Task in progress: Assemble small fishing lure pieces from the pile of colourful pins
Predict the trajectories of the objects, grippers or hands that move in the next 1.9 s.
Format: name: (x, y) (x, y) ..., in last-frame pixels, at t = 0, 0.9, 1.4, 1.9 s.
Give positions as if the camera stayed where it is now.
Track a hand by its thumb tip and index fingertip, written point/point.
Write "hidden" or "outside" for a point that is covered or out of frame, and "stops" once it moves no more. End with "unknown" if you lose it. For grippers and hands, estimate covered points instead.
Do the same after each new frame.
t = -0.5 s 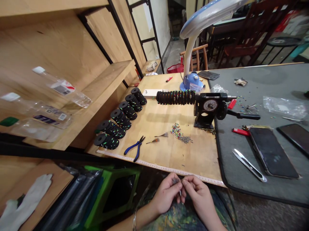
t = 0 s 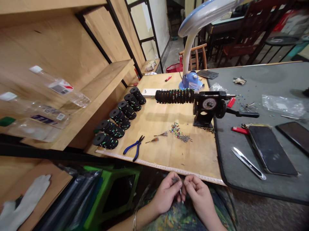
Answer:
tiny fishing lure piece: (183, 180) (183, 186) (182, 187) (180, 184)
left hand: (183, 180)/(180, 185) (181, 180)/(177, 187) (181, 182)/(177, 188) (182, 185)/(179, 191)
right hand: (184, 180)/(185, 187) (182, 185)/(184, 193) (182, 183)/(184, 192) (180, 183)/(180, 188)

